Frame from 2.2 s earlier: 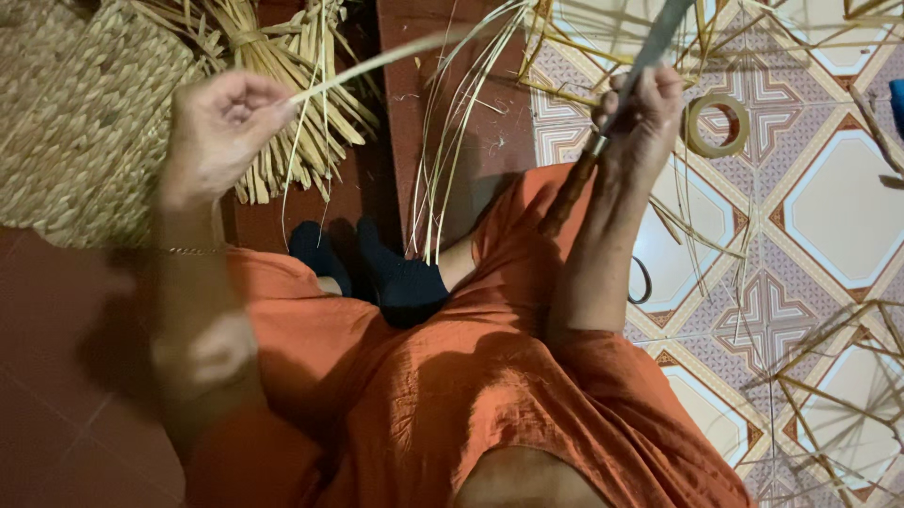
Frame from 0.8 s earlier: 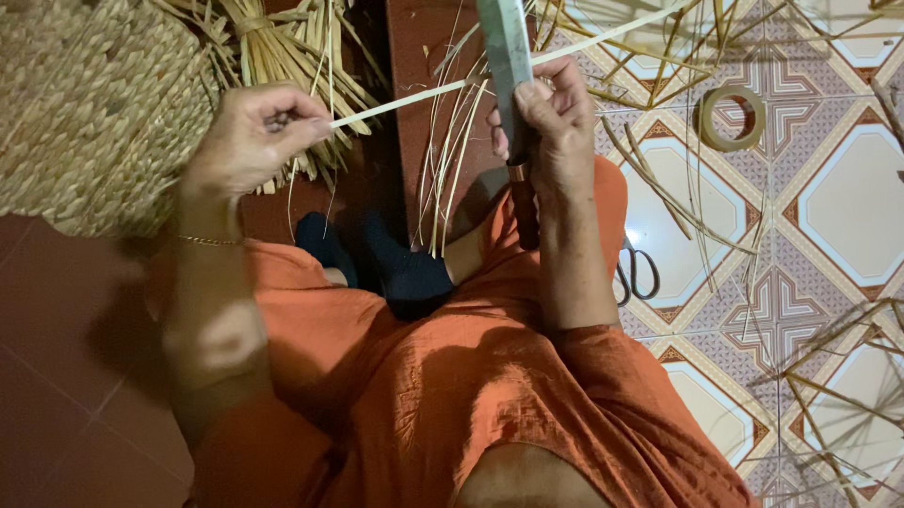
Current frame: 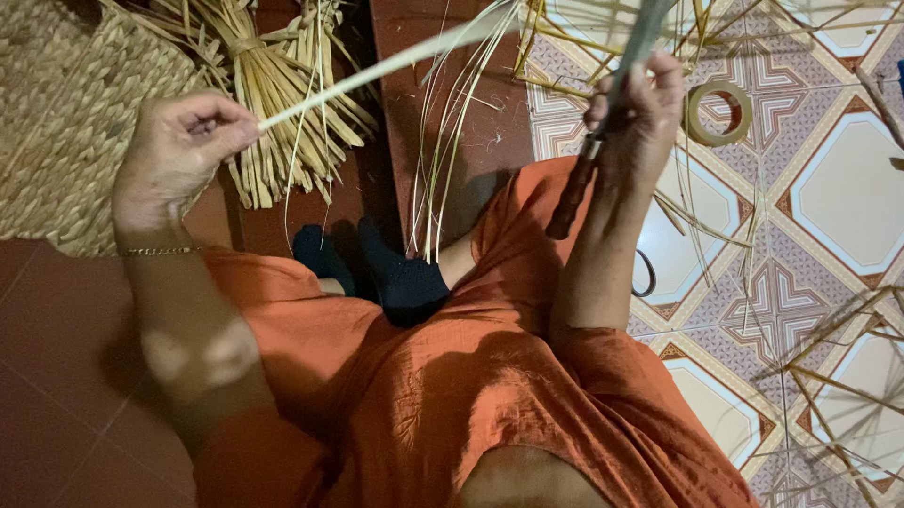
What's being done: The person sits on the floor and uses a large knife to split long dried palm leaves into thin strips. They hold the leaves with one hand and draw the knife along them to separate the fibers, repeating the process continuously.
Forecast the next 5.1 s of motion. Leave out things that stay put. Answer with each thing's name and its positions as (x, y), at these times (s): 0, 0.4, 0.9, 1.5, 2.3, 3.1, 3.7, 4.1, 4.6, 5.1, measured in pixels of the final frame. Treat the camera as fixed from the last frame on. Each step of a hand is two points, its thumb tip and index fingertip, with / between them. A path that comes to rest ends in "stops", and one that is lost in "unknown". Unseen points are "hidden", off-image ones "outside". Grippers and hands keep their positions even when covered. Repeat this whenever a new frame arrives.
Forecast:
large knife with wooden handle: (610, 107) (427, 144) (557, 95) (426, 132) (523, 107) (433, 134) (437, 126) (408, 150) (413, 143) (463, 112)
long pale palm strip: (381, 68) (459, 73) (512, 50) (507, 63) (550, 63) (510, 69) (502, 64) (460, 74) (476, 66) (520, 57)
left hand: (257, 128)/(260, 124) (372, 120)/(378, 120) (335, 133)/(345, 129) (393, 144)/(394, 151) (367, 146)/(377, 145) (396, 149)/(396, 152) (393, 148)/(396, 145) (397, 144)/(400, 133) (395, 151)/(402, 153) (386, 161)/(392, 161)
right hand: (636, 61)/(639, 58) (441, 145)/(432, 109) (566, 57)/(579, 19) (440, 131)/(438, 112) (529, 82)/(537, 75) (449, 127)/(454, 114) (453, 131)/(451, 100) (419, 146)/(423, 131) (429, 141)/(430, 127) (475, 101)/(483, 93)

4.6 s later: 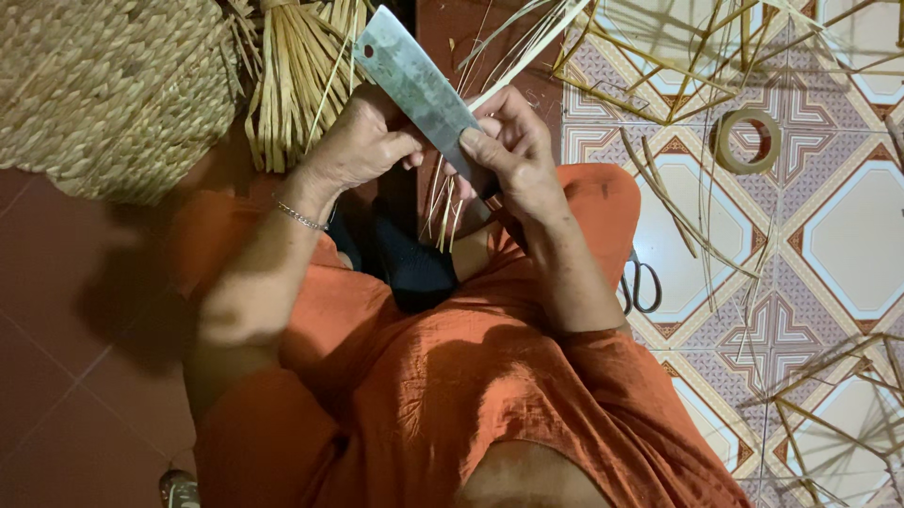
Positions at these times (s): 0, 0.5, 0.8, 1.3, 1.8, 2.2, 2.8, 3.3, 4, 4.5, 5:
large knife with wooden handle: (452, 130) (507, 104) (503, 107) (495, 109) (575, 101) (478, 117) (584, 103) (663, 114) (480, 150) (496, 166) (495, 166)
long pale palm strip: (525, 58) (573, 54) (588, 51) (600, 58) (605, 66) (585, 69) (567, 74) (509, 64) (557, 16) outside hidden
left hand: (429, 136)/(436, 139) (420, 145)/(424, 146) (422, 136)/(426, 128) (424, 133)/(424, 134) (385, 122)/(389, 121) (419, 120)/(417, 116) (361, 111)/(360, 112) (266, 83)/(267, 83) (423, 24)/(427, 30) outside outside
right hand: (469, 130)/(471, 116) (520, 94)/(530, 87) (511, 101)/(521, 90) (509, 105)/(514, 89) (582, 77)/(593, 75) (498, 112)/(506, 92) (596, 80)/(608, 77) (700, 80)/(710, 74) (499, 129)/(488, 115) (502, 124)/(485, 113) (497, 120)/(483, 117)

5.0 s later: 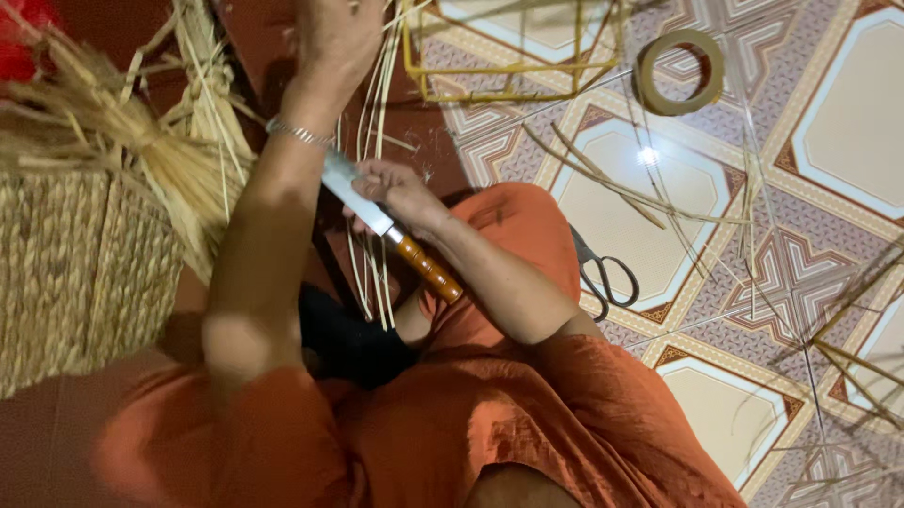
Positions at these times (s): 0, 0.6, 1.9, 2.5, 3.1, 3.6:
large knife with wooden handle: (379, 220) (412, 187) (413, 150) (311, 226) (231, 299) (206, 341)
long pale palm strip: hidden (340, 200) (251, 256) (74, 338) (172, 243) (177, 251)
left hand: outside/(346, 23) (342, 224)/(335, 227) (230, 395)/(234, 385) (101, 381)/(114, 366) (187, 345)/(190, 338) (201, 338)/(207, 341)
right hand: (357, 178)/(346, 177) (397, 136)/(396, 137) (405, 129)/(400, 120) (304, 228)/(286, 201) (204, 288)/(179, 254) (201, 335)/(193, 316)

